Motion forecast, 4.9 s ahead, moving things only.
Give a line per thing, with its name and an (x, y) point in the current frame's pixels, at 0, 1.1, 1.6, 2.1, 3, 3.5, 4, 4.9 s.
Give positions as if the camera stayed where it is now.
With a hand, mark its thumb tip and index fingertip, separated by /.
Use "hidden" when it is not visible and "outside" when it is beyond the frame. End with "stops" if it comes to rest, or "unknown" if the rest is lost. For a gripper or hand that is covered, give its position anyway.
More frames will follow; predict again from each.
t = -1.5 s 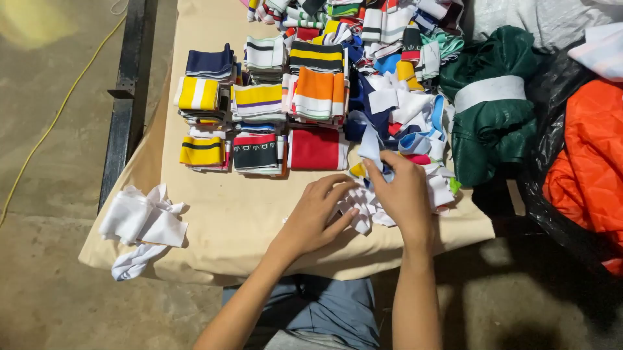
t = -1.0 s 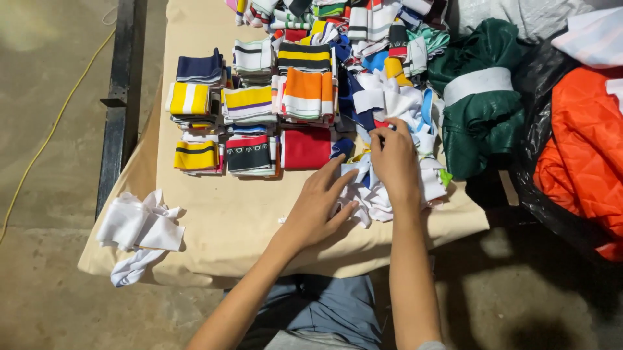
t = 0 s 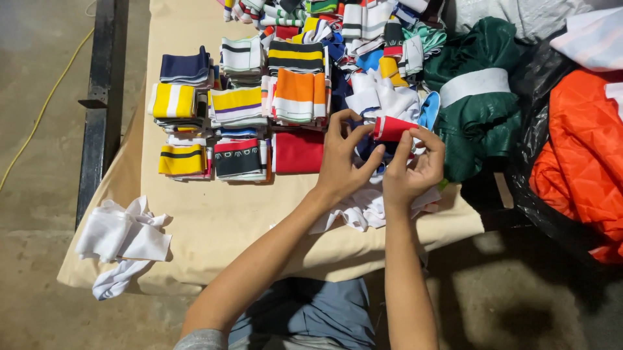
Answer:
red fabric strip with white edge: (396, 129) (298, 209) (295, 219) (300, 194) (294, 193) (262, 203) (256, 194) (286, 197)
left hand: (383, 147)/(375, 130) (289, 224)/(297, 210) (288, 230)/(297, 220) (265, 226)/(253, 216) (252, 202)/(241, 188) (253, 193)/(269, 184) (241, 185)/(243, 174) (266, 194)/(267, 185)
right hand: (405, 132)/(411, 132) (327, 179)/(319, 190) (315, 181)/(296, 177) (346, 156)/(338, 147) (352, 163)/(341, 150) (256, 212)/(260, 215) (267, 205)/(280, 235) (292, 179)/(295, 185)

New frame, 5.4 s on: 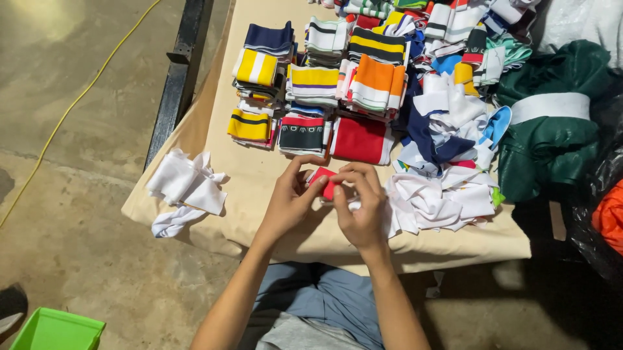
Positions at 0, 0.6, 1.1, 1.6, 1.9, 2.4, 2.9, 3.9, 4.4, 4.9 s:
red fabric strip with white edge: (324, 183) (330, 185) (253, 130) (241, 124) (248, 122) stops
navy fabric piece: (432, 142) (432, 142) (432, 142) (432, 142) (432, 142) (432, 137) (424, 115) (424, 98) (413, 96) (421, 102)
pale blue-white fabric scrap: (415, 160) (415, 160) (415, 160) (415, 160) (415, 160) (419, 158) (424, 155) (429, 143) hidden hidden
left hand: (322, 177)/(322, 160) (329, 184)/(321, 155) (254, 121)/(237, 117) (239, 118)/(226, 118) (235, 111)/(224, 107) (411, 212)/(414, 190) (408, 164)/(411, 155) (420, 168)/(419, 164) (418, 165)/(417, 162) (416, 162)/(414, 159)
right hand: (336, 186)/(332, 181) (342, 177)/(349, 162) (262, 128)/(258, 122) (250, 125)/(253, 122) (261, 136)/(266, 134) (434, 140)/(444, 135) (408, 153)/(418, 142) (434, 116)/(441, 111) (418, 105)/(415, 98) (409, 92)/(430, 74)

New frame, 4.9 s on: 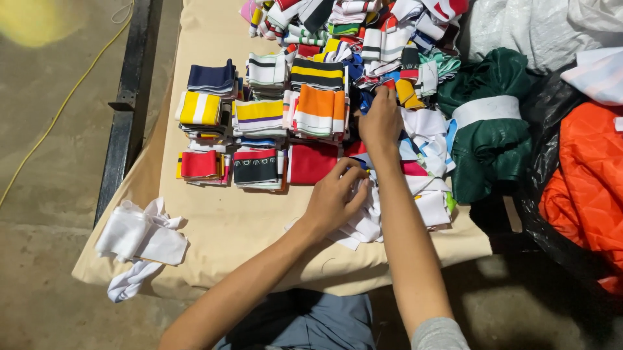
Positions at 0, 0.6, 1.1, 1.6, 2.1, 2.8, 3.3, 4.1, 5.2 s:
blue fabric strip with white edge: (366, 99) (394, 106) (395, 127) (406, 125) (404, 124) (387, 136) (403, 135) (362, 172) (325, 179)
left hand: (368, 181)/(366, 178) (367, 175)/(370, 172) (384, 137)/(381, 121) (398, 141)/(389, 120) (417, 130)/(402, 127) (387, 131)/(374, 142) (394, 142)/(387, 141) (354, 204)/(352, 203) (256, 216)/(259, 219)
right hand: (359, 111)/(375, 92) (403, 115)/(400, 114) (385, 144)/(393, 135) (407, 132)/(415, 129) (424, 135)/(415, 139) (414, 144)/(411, 135) (428, 130)/(420, 130) (410, 125)/(394, 133) (403, 132)/(410, 122)

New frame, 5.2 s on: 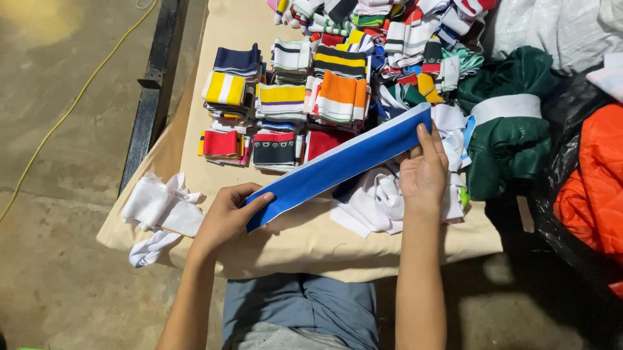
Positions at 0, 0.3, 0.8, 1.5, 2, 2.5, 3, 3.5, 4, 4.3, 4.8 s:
blue fabric strip with white edge: (341, 165) (351, 165) (341, 174) (314, 187) (332, 192) (305, 198) (302, 205) (293, 181) (302, 176) (304, 186) (300, 187)
left hand: (273, 196)/(274, 200) (285, 196)/(292, 202) (294, 192)/(300, 175) (293, 191)/(296, 172) (318, 187)/(325, 180) (290, 195)/(289, 186) (293, 203)/(300, 194) (257, 175)/(251, 140) (262, 180)/(247, 160) (296, 195)/(288, 174) (310, 201)/(294, 175)
right hand: (421, 124)/(428, 115) (436, 124)/(440, 119) (380, 145)/(399, 133) (296, 211)/(293, 201) (340, 193)/(322, 181) (364, 169)/(353, 157) (326, 192)/(304, 175) (315, 188)/(327, 190) (335, 179)/(337, 182) (308, 192)/(314, 188) (313, 194)/(304, 194)

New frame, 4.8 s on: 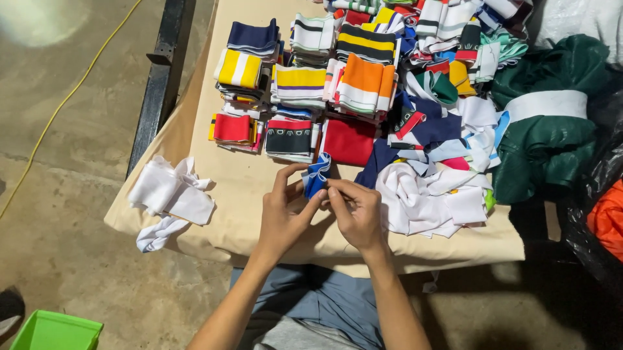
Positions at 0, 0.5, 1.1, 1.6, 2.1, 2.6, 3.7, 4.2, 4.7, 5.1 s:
blue fabric strip with white edge: (316, 178) (317, 188) (313, 186) (290, 135) (292, 136) (294, 136) (300, 136) (300, 135) (292, 134) (291, 134)
left hand: (326, 194)/(310, 165) (297, 186)/(296, 166) (303, 179)/(288, 163) (275, 123)/(263, 112) (280, 127)/(275, 122) (285, 132)/(281, 121) (291, 137)/(289, 123) (289, 137)/(290, 123) (288, 139)/(290, 134) (297, 144)/(300, 142)
right hand: (329, 186)/(320, 185) (323, 189)/(331, 155) (323, 184)/(333, 165) (302, 134)/(314, 119) (286, 161)/(293, 136) (293, 157)/(294, 134) (300, 162)/(296, 140) (294, 160)/(294, 141) (298, 163)/(301, 143) (411, 98)/(409, 104)

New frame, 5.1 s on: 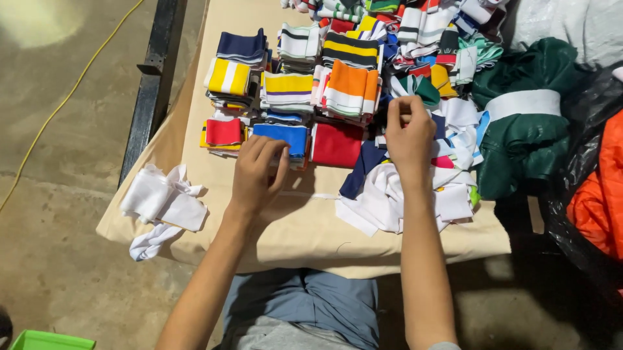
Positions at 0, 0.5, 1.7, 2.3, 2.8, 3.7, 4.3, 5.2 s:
black patterned fabric strip with red and white trim: (397, 125) (402, 124) (426, 128) (407, 139) (314, 188) (315, 192) (302, 214) (308, 190)
left hand: (286, 149)/(289, 148) (373, 176)/(378, 161) (412, 121)/(414, 116) (408, 144)/(408, 111) (308, 180)/(304, 168) (305, 193)/(303, 162) (310, 227)/(354, 159) (287, 187)/(313, 161)
right hand: (395, 102)/(393, 108) (393, 125)/(405, 111) (425, 132)/(432, 130) (424, 138)/(418, 131) (341, 174)/(328, 176) (340, 177)/(326, 169) (308, 217)/(310, 179) (312, 197)/(314, 194)

